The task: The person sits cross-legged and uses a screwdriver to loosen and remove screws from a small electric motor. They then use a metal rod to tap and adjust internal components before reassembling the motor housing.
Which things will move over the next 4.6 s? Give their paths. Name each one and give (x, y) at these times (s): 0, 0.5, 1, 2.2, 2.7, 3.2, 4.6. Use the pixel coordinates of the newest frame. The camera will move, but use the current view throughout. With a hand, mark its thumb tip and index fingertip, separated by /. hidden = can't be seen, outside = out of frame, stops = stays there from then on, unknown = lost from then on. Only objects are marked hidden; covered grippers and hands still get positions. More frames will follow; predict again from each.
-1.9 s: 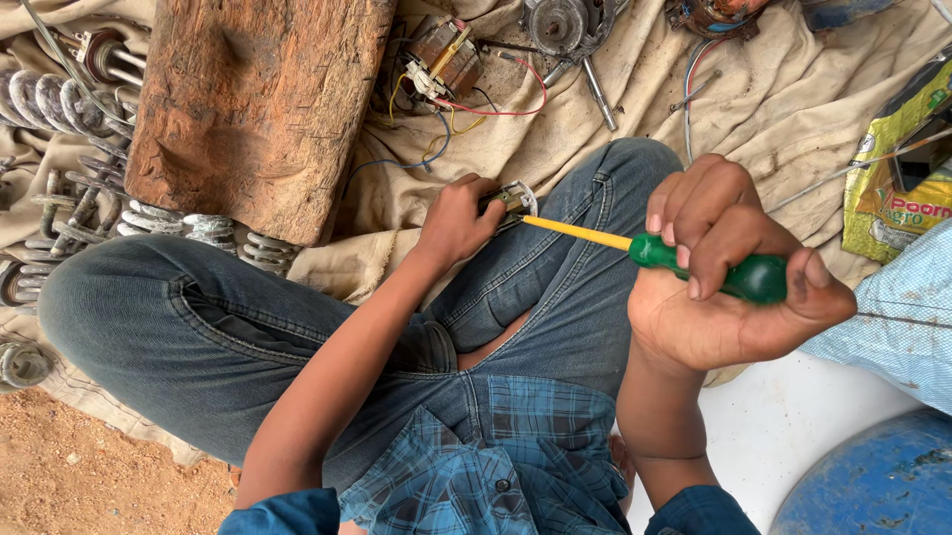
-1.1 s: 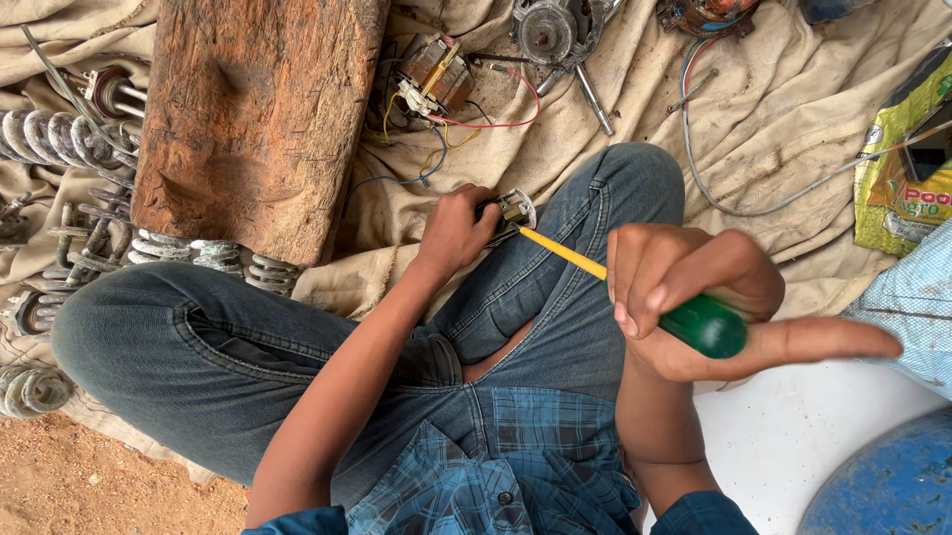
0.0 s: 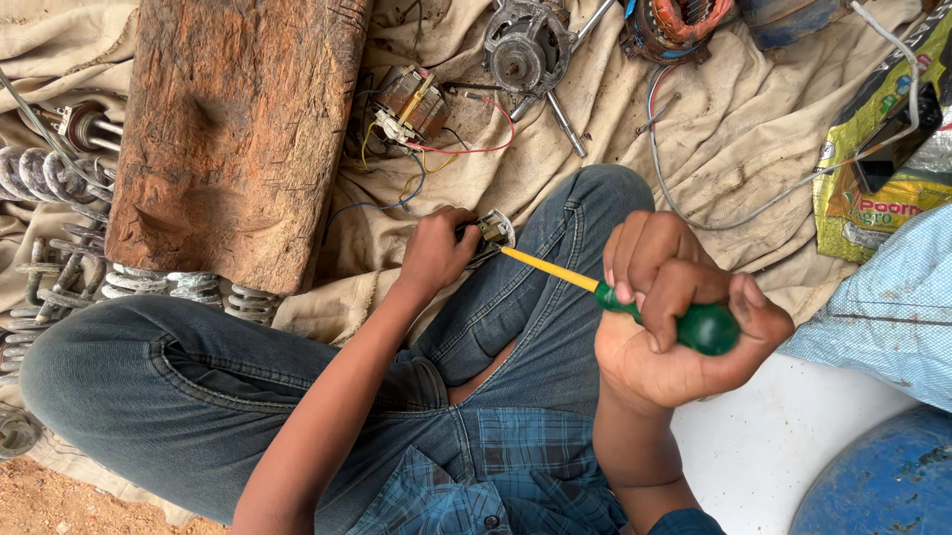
green-handled screwdriver with yellow shaft: (610, 294) (564, 341) (742, 413) (631, 358) (594, 414) (573, 409) (414, 367)
small metal motor housing bracket: (488, 235) (462, 256) (534, 285) (511, 284) (479, 312) (467, 302) (379, 301)
left hand: (475, 227)/(475, 218) (454, 246)/(449, 244) (540, 278)/(519, 274) (506, 283)/(502, 267) (466, 327)/(478, 305) (460, 316)/(467, 305) (360, 294)/(364, 278)
right hand: (822, 357)/(699, 275) (690, 464)/(645, 340) (861, 524)/(838, 401) (768, 446)/(672, 366) (789, 507)/(672, 437) (754, 486)/(639, 423) (534, 447)/(463, 386)

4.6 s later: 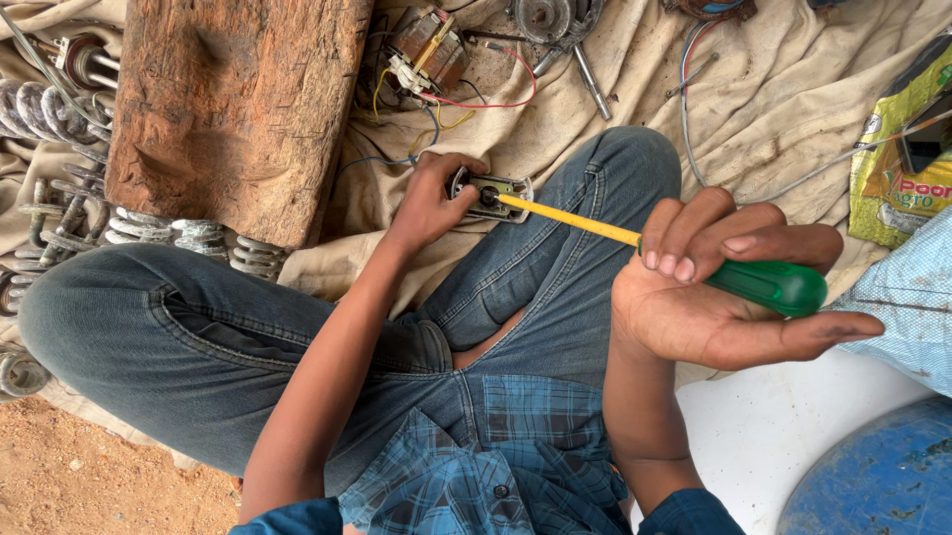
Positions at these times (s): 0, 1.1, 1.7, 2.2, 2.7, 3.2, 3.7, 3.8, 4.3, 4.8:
green-handled screwdriver with yellow shaft: (637, 239) (225, 233) (212, 216) (215, 231) (208, 234) (192, 270) (200, 308) (159, 300) (87, 374) (28, 323)
small metal motor housing bracket: (492, 198) (271, 218) (249, 219) (254, 229) (257, 232) (256, 251) (285, 272) (280, 268) (241, 307) (269, 284)
left hand: (471, 187)/(475, 167) (241, 168)/(275, 190) (233, 175)/(258, 191) (237, 186)/(257, 208) (241, 187)/(259, 209) (240, 205)/(258, 228) (273, 227)/(292, 246) (270, 222)/(290, 241) (221, 253)/(262, 267) (251, 229)/(289, 243)
right hand: (889, 345)/(745, 257) (281, 296)/(276, 233) (257, 264)/(253, 205) (259, 279)/(257, 222) (253, 279)/(250, 227) (236, 326)/(237, 268) (262, 349)/(252, 323) (214, 331)/(217, 319) (124, 441)/(147, 382) outside/(113, 248)

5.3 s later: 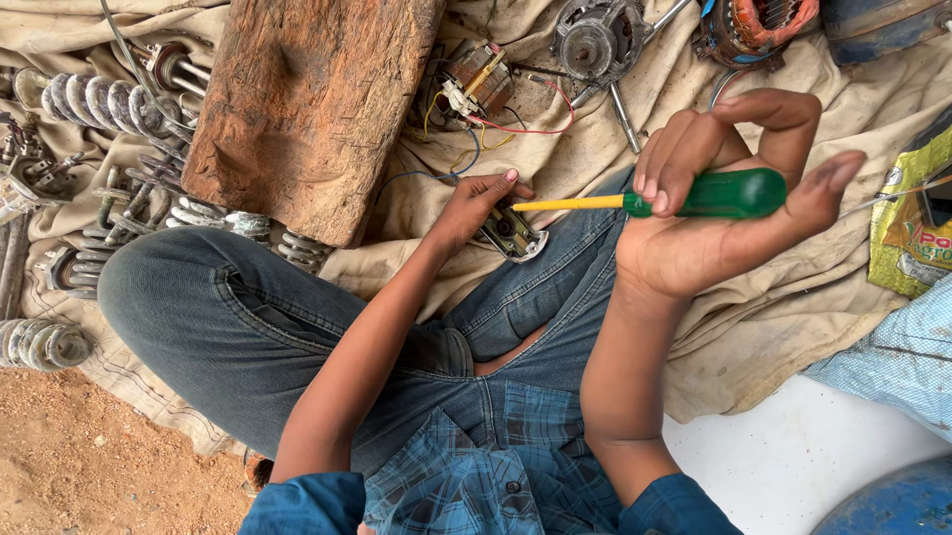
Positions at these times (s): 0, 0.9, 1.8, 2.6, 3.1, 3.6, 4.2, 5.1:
green-handled screwdriver with yellow shaft: (634, 202) (581, 191) (591, 210) (565, 221) (591, 203) (578, 191) (589, 175) (592, 203)
right hand: (854, 186)/(720, 137) (660, 195)/(661, 150) (715, 214)/(623, 150) (597, 279)/(649, 195) (762, 194)/(679, 161) (732, 169)/(621, 161) (731, 178)/(626, 135) (801, 192)/(656, 162)

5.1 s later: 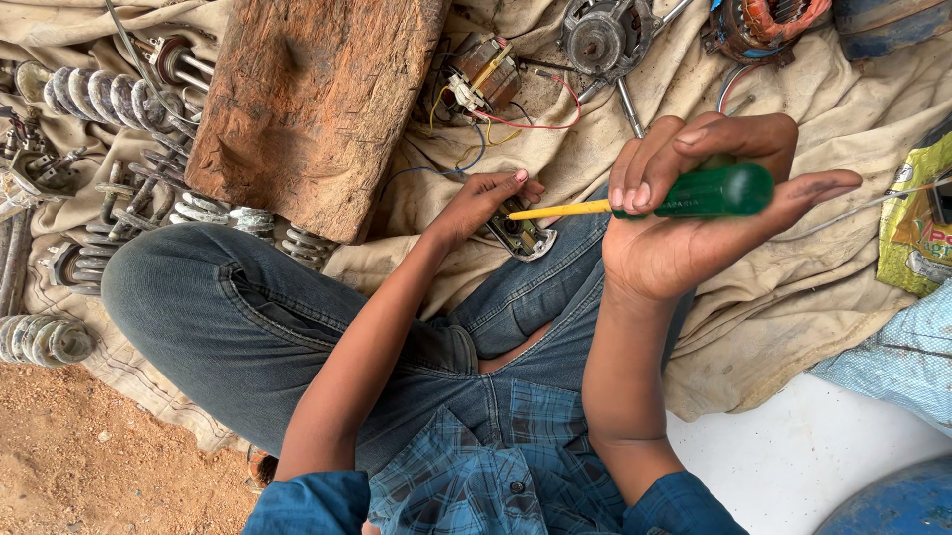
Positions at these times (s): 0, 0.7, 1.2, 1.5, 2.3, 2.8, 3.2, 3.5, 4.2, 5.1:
green-handled screwdriver with yellow shaft: (622, 205) (628, 195) (625, 197) (621, 196) (621, 195) (620, 192) (609, 186) (588, 175) (579, 164) (606, 163)
left hand: (525, 175)/(540, 192) (536, 199)/(541, 194) (533, 201)/(541, 193) (532, 205)/(539, 193) (527, 202)/(539, 190) (522, 202)/(539, 189) (525, 176)/(537, 188) (520, 158)/(535, 181) stops
right hand: (857, 195)/(693, 162) (837, 200)/(704, 155) (831, 201)/(703, 156) (825, 199)/(698, 158) (829, 203)/(699, 156) (834, 198)/(698, 152) (766, 155)/(664, 179) (792, 155)/(672, 198) (781, 111)/(613, 179) (757, 239)/(701, 112)

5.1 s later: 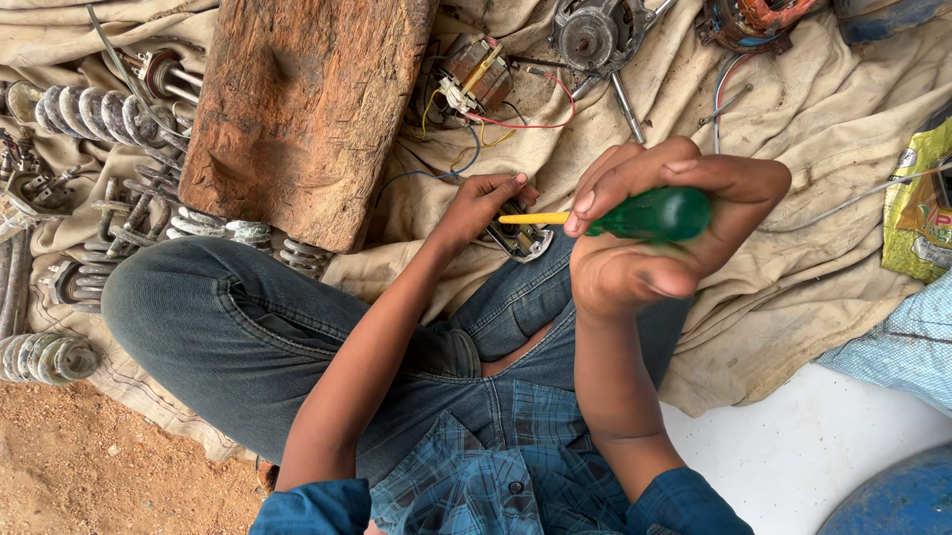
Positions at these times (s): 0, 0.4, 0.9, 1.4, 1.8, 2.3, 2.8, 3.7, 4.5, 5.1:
green-handled screwdriver with yellow shaft: (595, 221) (591, 212) (600, 195) (584, 195) (586, 207) (574, 198) (585, 193) (574, 227) (588, 196) (694, 237)
small metal motor housing bracket: (516, 230) (517, 230) (517, 229) (516, 228) (518, 227) (518, 226) (518, 226) (513, 226) (512, 229) (506, 214)
left hand: (522, 177)/(533, 197) (518, 177)/(532, 197) (520, 175)/(532, 195) (520, 173)/(533, 195) (521, 168)/(534, 192) (523, 168)/(535, 191) (522, 168)/(534, 194) (518, 166)/(533, 189) (515, 174)/(532, 191) (491, 165)/(502, 187)
right hand: (702, 288)/(668, 176) (726, 208)/(614, 170) (708, 179)/(652, 154) (686, 222)/(647, 141) (685, 286)/(634, 143) (712, 211)/(626, 104) (709, 168)/(564, 159) (598, 301)/(666, 181) (635, 223)/(665, 139) (755, 320)/(786, 229)

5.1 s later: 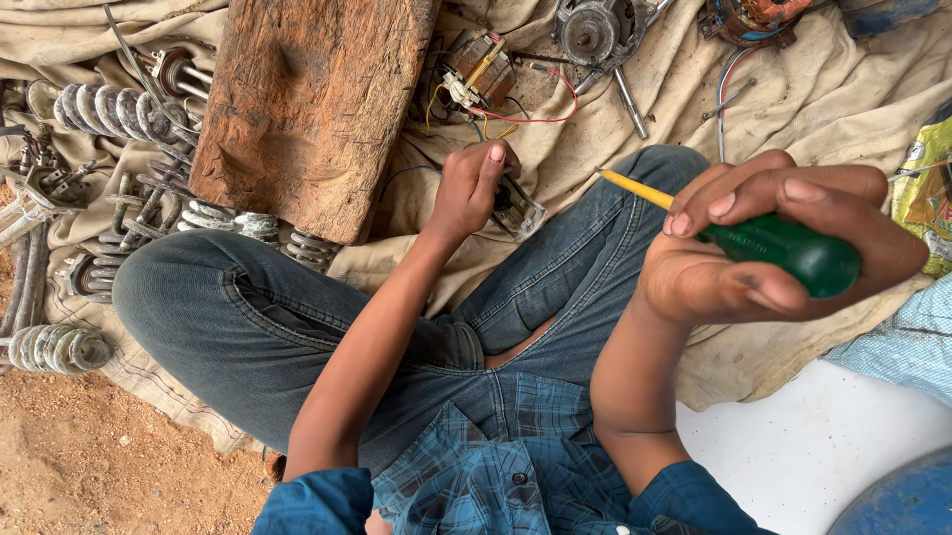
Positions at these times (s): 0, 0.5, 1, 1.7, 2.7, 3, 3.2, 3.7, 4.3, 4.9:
green-handled screwdriver with yellow shaft: (705, 221) (596, 63) (542, 46) stops
small metal motor housing bracket: (512, 204) (513, 188) (479, 213) (495, 162) (499, 176) (502, 180) (503, 180) (485, 169) (513, 177) (510, 190)
left hand: (497, 153)/(508, 178) (444, 92)/(511, 147) (447, 87)/(452, 126) (501, 167)/(480, 138) (498, 175)/(483, 156) (502, 179)/(487, 157) (502, 181)/(488, 160) (452, 132)/(478, 151) (507, 210)/(500, 145) (504, 220)/(501, 160)
right hand: (768, 300)/(802, 207) (676, 53)/(745, 42) (467, 210)/(467, 192) (496, 168)/(505, 159) (502, 163)/(504, 152) (503, 164)/(503, 149) (505, 166)/(505, 151) (485, 202)/(497, 184) (578, 117)/(560, 133) (546, 85)/(569, 49)

